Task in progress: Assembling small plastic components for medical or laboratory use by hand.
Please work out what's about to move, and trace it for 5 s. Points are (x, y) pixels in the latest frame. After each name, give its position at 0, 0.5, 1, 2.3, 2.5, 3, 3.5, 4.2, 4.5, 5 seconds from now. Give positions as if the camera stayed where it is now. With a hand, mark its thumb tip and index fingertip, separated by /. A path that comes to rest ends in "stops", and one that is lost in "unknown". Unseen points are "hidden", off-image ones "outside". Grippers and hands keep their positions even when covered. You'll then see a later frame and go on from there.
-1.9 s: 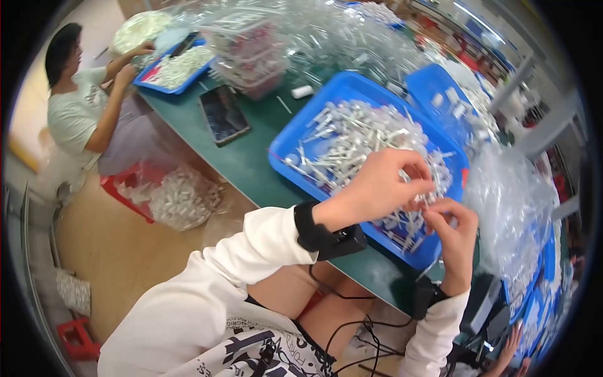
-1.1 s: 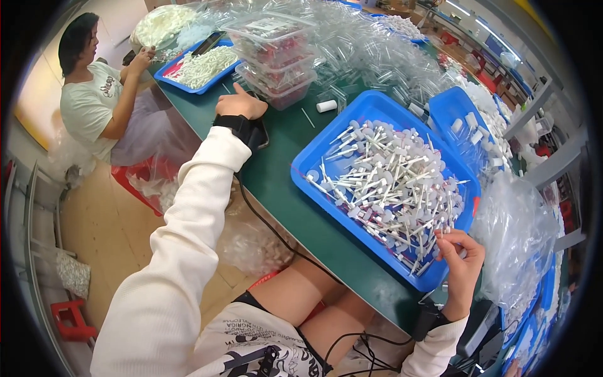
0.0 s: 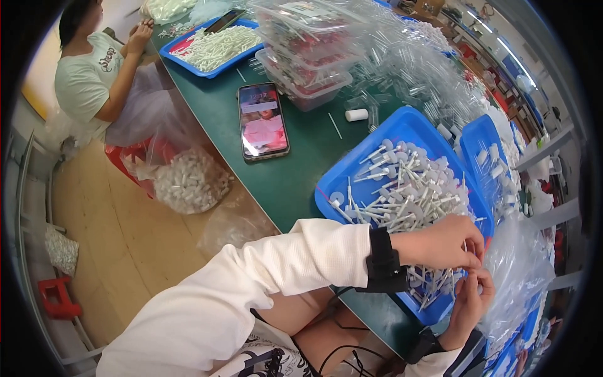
white plastic stem with thin tip: hidden hidden (482, 265) (467, 271) (473, 266) (467, 270) (472, 259) (461, 275) (470, 260) (467, 263)
left hand: (475, 265)/(473, 262) (464, 270)/(473, 256) (470, 244)/(473, 240) (453, 251)/(467, 258) (462, 251)/(471, 252) (458, 252)/(469, 255) (463, 248)/(470, 246) (451, 257)/(461, 264) (459, 248)/(466, 247) (458, 251)/(466, 250)
right hand: (472, 273)/(470, 271) (471, 265)/(468, 261) (481, 276)/(484, 267) (467, 279)/(469, 278) (475, 280)/(478, 271) (469, 281)/(468, 279) (472, 271)/(474, 267) (463, 278)/(454, 279) (468, 275)/(467, 263) (469, 273)/(461, 272)

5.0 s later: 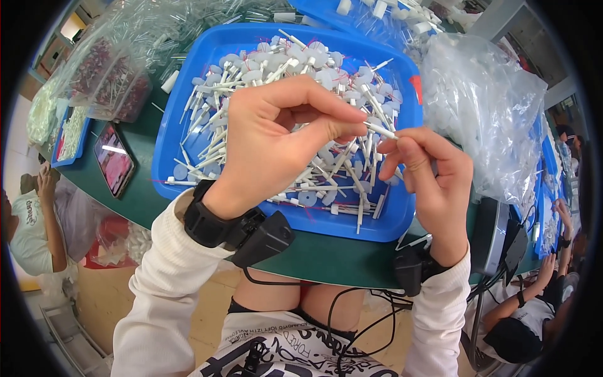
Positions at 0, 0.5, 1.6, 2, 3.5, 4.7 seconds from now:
white plastic stem with thin tip: (381, 130) (376, 130) (346, 100) (354, 117) (376, 138) hidden
translucent round plastic cap: hidden (427, 171) (425, 147) (418, 124) (416, 122) (393, 138)
left hand: (347, 123)/(354, 115) (343, 120)/(352, 112) (336, 100)/(349, 83) (347, 101)/(370, 108) (367, 141)/(375, 136) (358, 146)/(365, 137)
right hand: (402, 141)/(388, 148) (395, 144)/(380, 145) (439, 127)/(401, 120) (421, 129)/(400, 96) (417, 133)/(411, 97) (384, 155)/(393, 120)

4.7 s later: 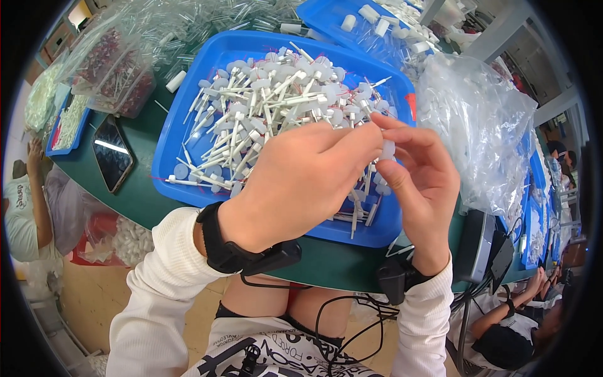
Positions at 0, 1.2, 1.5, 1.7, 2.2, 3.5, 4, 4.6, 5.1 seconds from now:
white plastic stem with thin tip: hidden hidden (351, 148) (353, 148) hidden (368, 156) hidden hidden hidden
left hand: (355, 156)/(362, 148) (360, 152)/(365, 146) (359, 152)/(363, 149) (357, 151)/(362, 148) (359, 152)/(366, 146) (335, 147)/(365, 146) (331, 164)/(368, 147) (339, 156)/(369, 147) (259, 148)/(264, 125)
right hand: (378, 165)/(388, 133) (383, 163)/(390, 133) (378, 167)/(387, 139) (378, 167)/(388, 138) (378, 168)/(390, 138) (377, 171)/(380, 146) (377, 168)/(381, 146) (377, 169)/(382, 146) (382, 127)/(399, 115)

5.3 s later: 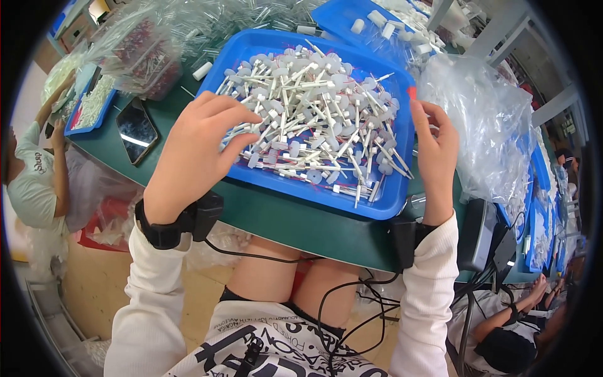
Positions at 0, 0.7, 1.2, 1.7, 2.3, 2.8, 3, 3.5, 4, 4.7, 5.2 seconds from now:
white plastic stem with thin tip: hidden hidden hidden hidden hidden hidden hidden hidden hidden (431, 189) (464, 229)
left hand: (248, 136)/(253, 118) (219, 125)/(218, 117) (202, 129)/(215, 121) (202, 127)/(212, 115) (284, 182)/(296, 177) (301, 163)/(304, 156) (293, 173)/(294, 165) (297, 112)/(316, 94) (303, 109)/(302, 109) (429, 184)/(432, 181) (476, 212)/(473, 212)
right hand: (412, 106)/(414, 107) (421, 109)/(416, 108) (420, 111)/(415, 111) (419, 110)/(414, 110) (356, 178)/(348, 173) (332, 177)/(345, 167) (316, 170)/(323, 166) (530, 331)/(536, 325) (483, 344)/(503, 337) (495, 305)/(499, 296) (462, 133)/(456, 129)

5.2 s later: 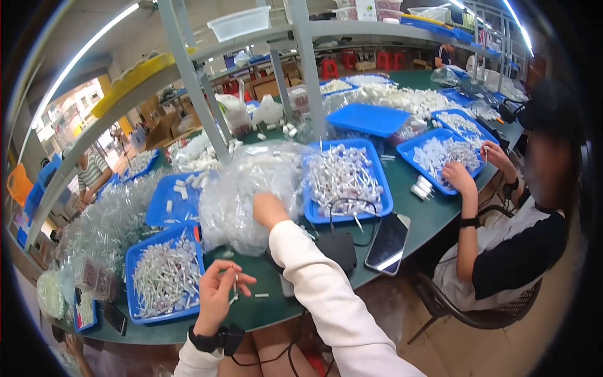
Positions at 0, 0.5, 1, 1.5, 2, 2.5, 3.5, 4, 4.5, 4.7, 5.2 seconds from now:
white plastic stem with thin tip: (235, 283) (224, 279) (226, 249) (251, 216) (286, 208) (306, 219) (302, 216) hidden hidden hidden (311, 233)
translucent round plastic cap: hidden hidden hidden hidden (300, 186) (316, 205) (313, 213) (303, 230) (304, 231) (303, 232) (321, 229)
left hand: (231, 269)/(236, 268) (217, 273)/(225, 274) (223, 239)/(227, 239) (244, 205)/(250, 205) (279, 196)/(289, 196) (304, 215)/(305, 212) (302, 218)/(301, 213) (296, 232)/(296, 228) (297, 233)/(297, 227) (294, 237)/(294, 233) (305, 238)/(310, 225)
right hand: (258, 206)/(256, 207) (263, 210)/(262, 205) (254, 202)/(252, 195) (270, 181)/(268, 178) (309, 190)/(301, 173) (320, 213)/(319, 195) (314, 222)/(314, 206) (307, 236)/(304, 222) (305, 238)/(303, 224) (306, 240)/(305, 226) (322, 237)/(322, 222)

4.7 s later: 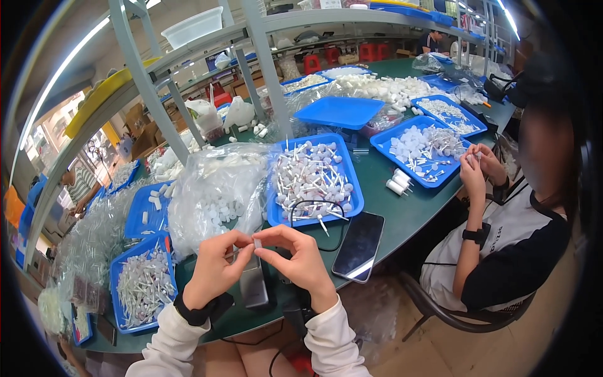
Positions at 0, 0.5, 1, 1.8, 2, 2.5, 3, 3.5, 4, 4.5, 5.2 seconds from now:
white plastic stem with thin tip: hidden (263, 246) (273, 241) (277, 243) (278, 248) (262, 253) (264, 254) (261, 260) hidden hidden hidden
translucent round plastic cap: (257, 244) (273, 242) (290, 236) (292, 240) (292, 246) (275, 250) (275, 253) (268, 258) (266, 258) (265, 255) (266, 268)
left hand: (249, 250)/(249, 245) (258, 251)/(262, 238) (262, 248)/(264, 243) (264, 251)/(268, 242) (264, 255)/(268, 245) (260, 258)/(261, 250) (260, 258)/(262, 252) (254, 258)/(258, 258) (252, 258)/(258, 258) (259, 262)/(257, 259) (259, 272)/(258, 268)
right hand: (260, 253)/(259, 238) (274, 250)/(274, 234) (291, 247)/(292, 227) (290, 253)/(292, 232) (292, 256)/(292, 236) (276, 261)/(275, 241) (276, 262)/(275, 246) (269, 264)/(268, 251) (267, 263)/(265, 249) (267, 262)/(265, 246) (269, 276)/(269, 261)

